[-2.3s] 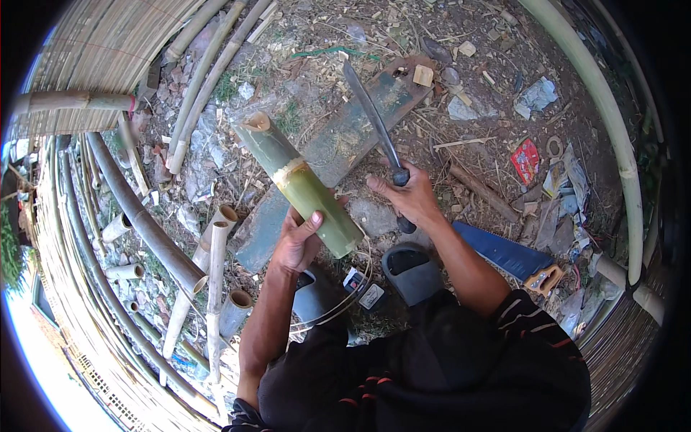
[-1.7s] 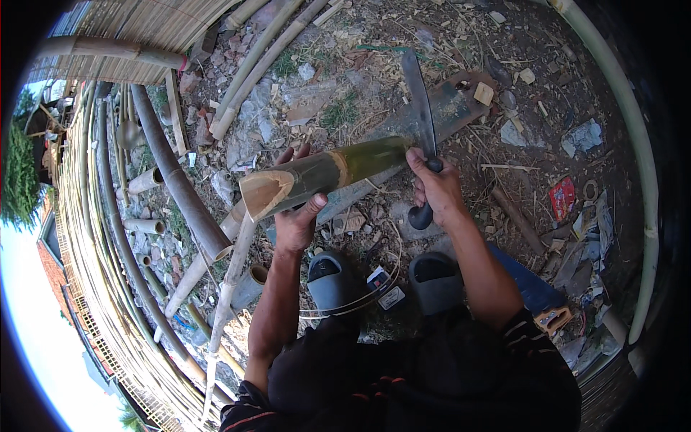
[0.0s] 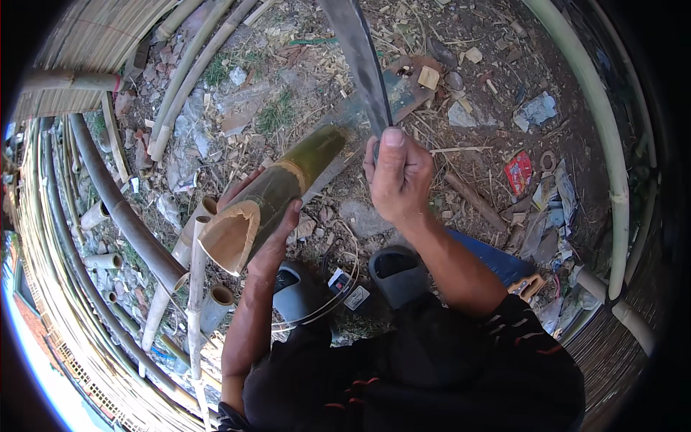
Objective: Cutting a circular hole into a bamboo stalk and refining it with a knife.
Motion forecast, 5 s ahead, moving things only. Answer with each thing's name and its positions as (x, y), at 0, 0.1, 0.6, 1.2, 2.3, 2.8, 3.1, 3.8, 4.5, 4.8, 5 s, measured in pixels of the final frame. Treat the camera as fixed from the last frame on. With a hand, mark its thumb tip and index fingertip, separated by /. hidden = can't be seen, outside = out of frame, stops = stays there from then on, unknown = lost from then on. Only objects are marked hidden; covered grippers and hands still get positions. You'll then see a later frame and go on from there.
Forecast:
short green bamboo segment: (279, 189) (283, 184) (288, 184) (282, 180) (291, 173) (281, 176) (278, 180) (273, 183) (273, 179) (288, 174) (272, 178)
machete with black handle: (367, 76) (328, 119) (335, 125) (324, 124) (335, 124) (355, 125) (328, 110) (310, 84) (323, 118) (341, 132) (315, 86)
left hand: (297, 202)/(249, 176) (302, 200)/(253, 172) (306, 192)/(254, 167) (300, 197)/(258, 173) (310, 188)/(275, 164) (298, 194)/(263, 172) (286, 196)/(250, 175) (287, 199)/(260, 183) (290, 196)/(263, 180) (299, 184)/(270, 167) (286, 195)/(263, 179)
right hand: (377, 122)/(364, 157) (350, 147)/(358, 166) (360, 152)/(371, 177) (346, 145)/(370, 164) (352, 143)/(363, 173) (370, 137)/(373, 174) (361, 153)/(366, 170) (342, 135)/(355, 158) (356, 155)/(377, 181) (365, 162)/(383, 181) (352, 151)/(361, 176)

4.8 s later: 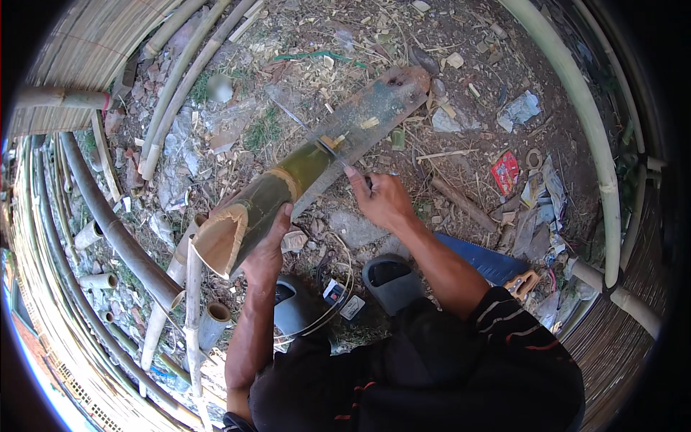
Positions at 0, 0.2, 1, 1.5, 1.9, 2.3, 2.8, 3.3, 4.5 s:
short green bamboo segment: (270, 192) (255, 197) (257, 201) (264, 196) (265, 200) (265, 198) (255, 204) (253, 206) (263, 208)
machete with black handle: (322, 145) (291, 102) (328, 101) (334, 144) (325, 147) (320, 143) (314, 109) (366, 144) (320, 148)
left hand: (282, 202)/(252, 186) (270, 213)/(246, 198) (269, 220)/(246, 203) (279, 220)/(232, 199) (272, 221)/(230, 202) (273, 216)/(249, 198) (256, 225)/(233, 209) (254, 226)/(224, 207) (276, 232)/(229, 210)
right hand: (347, 174)/(367, 191) (331, 166)/(344, 189) (349, 163)/(348, 184) (349, 170)/(363, 194) (355, 176)/(362, 200) (347, 171)/(371, 204) (351, 152)/(365, 192) (387, 171)/(398, 192) (349, 176)/(360, 197)

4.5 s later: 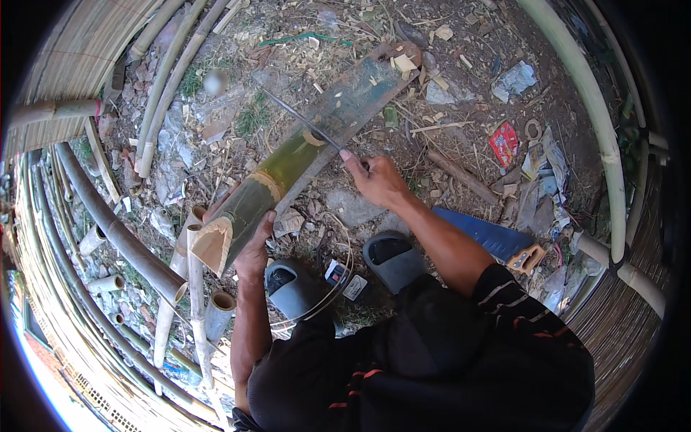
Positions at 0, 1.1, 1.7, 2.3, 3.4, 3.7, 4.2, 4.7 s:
machete with black handle: (313, 127) (323, 131) (320, 135) (321, 100) (301, 133) (306, 129) (310, 127) (281, 89)
left hand: (273, 214)/(226, 195) (270, 222)/(223, 197) (262, 228)/(219, 201) (257, 210)/(237, 193) (268, 215)/(225, 192) stops
right hand: (343, 153)/(357, 175) (344, 152)/(371, 185) (341, 153)/(363, 187) (348, 137)/(365, 168) (325, 153)/(346, 172) (334, 155)/(354, 172) (341, 150)/(362, 180) (325, 141)/(347, 173)

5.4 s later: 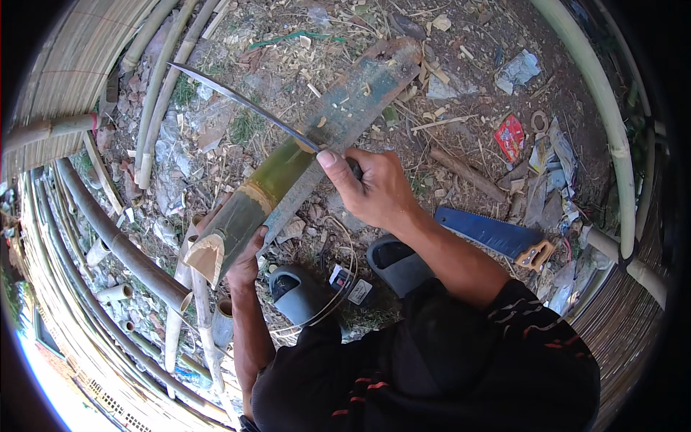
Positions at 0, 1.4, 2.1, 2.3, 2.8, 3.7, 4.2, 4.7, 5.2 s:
short green bamboo segment: (252, 201) (251, 201) (255, 212) (263, 213) (246, 210) (251, 200) (254, 196) (249, 194) (255, 187)
machete with black handle: (270, 117) (327, 139) (293, 120) (327, 147) (289, 142) (314, 142) (333, 130) (330, 135) (336, 133)
left hand: (266, 225)/(219, 202) (258, 227)/(237, 208) (268, 238)/(230, 218) (273, 240)/(232, 218) (248, 228)/(221, 209) (221, 228)/(219, 204) (254, 225)/(208, 197) (232, 223)/(216, 209) (211, 199)/(220, 191)
right hand: (319, 160)/(339, 178) (351, 154)/(378, 184) (334, 160)/(358, 189) (350, 172)/(377, 200) (328, 177)/(359, 199) (346, 170)/(376, 196) (360, 149)/(378, 182) (358, 153)/(373, 185) (365, 164)/(378, 189)

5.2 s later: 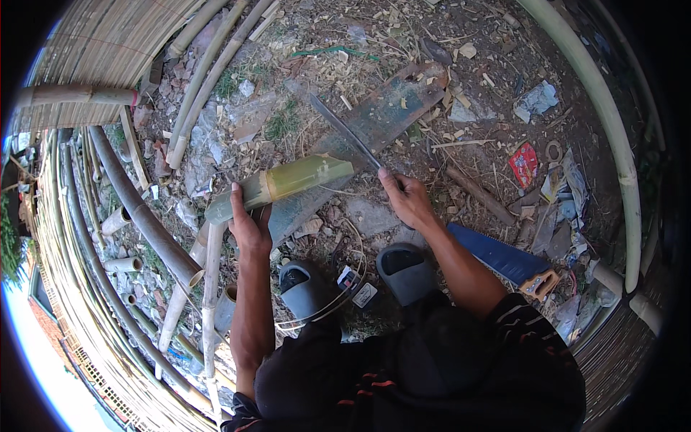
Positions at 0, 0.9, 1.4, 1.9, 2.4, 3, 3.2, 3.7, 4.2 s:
short green bamboo segment: (276, 184) (264, 170) (265, 170) (267, 172) (265, 173) (264, 168) (269, 144) (411, 79) (434, 71)
machete with black handle: (356, 143) (311, 152) (313, 157) (312, 149) (307, 156) (387, 126) (467, 121) stops
left hand: (234, 187)/(243, 182) (232, 143)/(242, 144) (233, 141)/(243, 143) (234, 140)/(244, 143) (229, 145)/(239, 148) (219, 146)/(233, 146) (220, 101)/(237, 106) (424, 0)/(396, 12) outside/(431, 18)
right hand: (379, 173)/(389, 199) (347, 184)/(366, 201) (340, 182)/(351, 203) (342, 175)/(354, 210) (340, 179)/(356, 200) (398, 163)/(407, 190) (461, 157)/(471, 178) (474, 144)/(484, 134) (486, 197)/(496, 214)

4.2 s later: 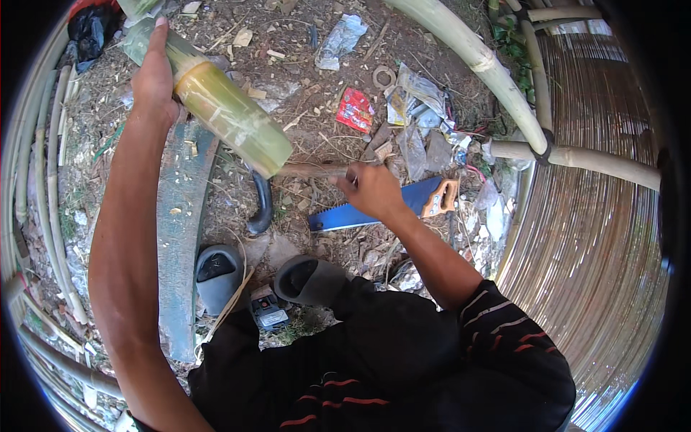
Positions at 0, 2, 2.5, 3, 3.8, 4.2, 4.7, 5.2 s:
short green bamboo segment: (207, 95) hidden hidden (107, 49) (334, 61) (413, 93) (484, 121) (499, 132)
machete with black handle: (260, 194) (252, 145) (221, 109) (185, 116) (137, 130) (137, 130) hidden hidden
right hand: (331, 176)/(353, 182) (260, 203)/(288, 180) (233, 166)/(253, 148) (194, 191)/(228, 144) (366, 114)/(353, 105) (440, 99)/(417, 96) (494, 136)/(482, 123) (504, 147)/(496, 135)

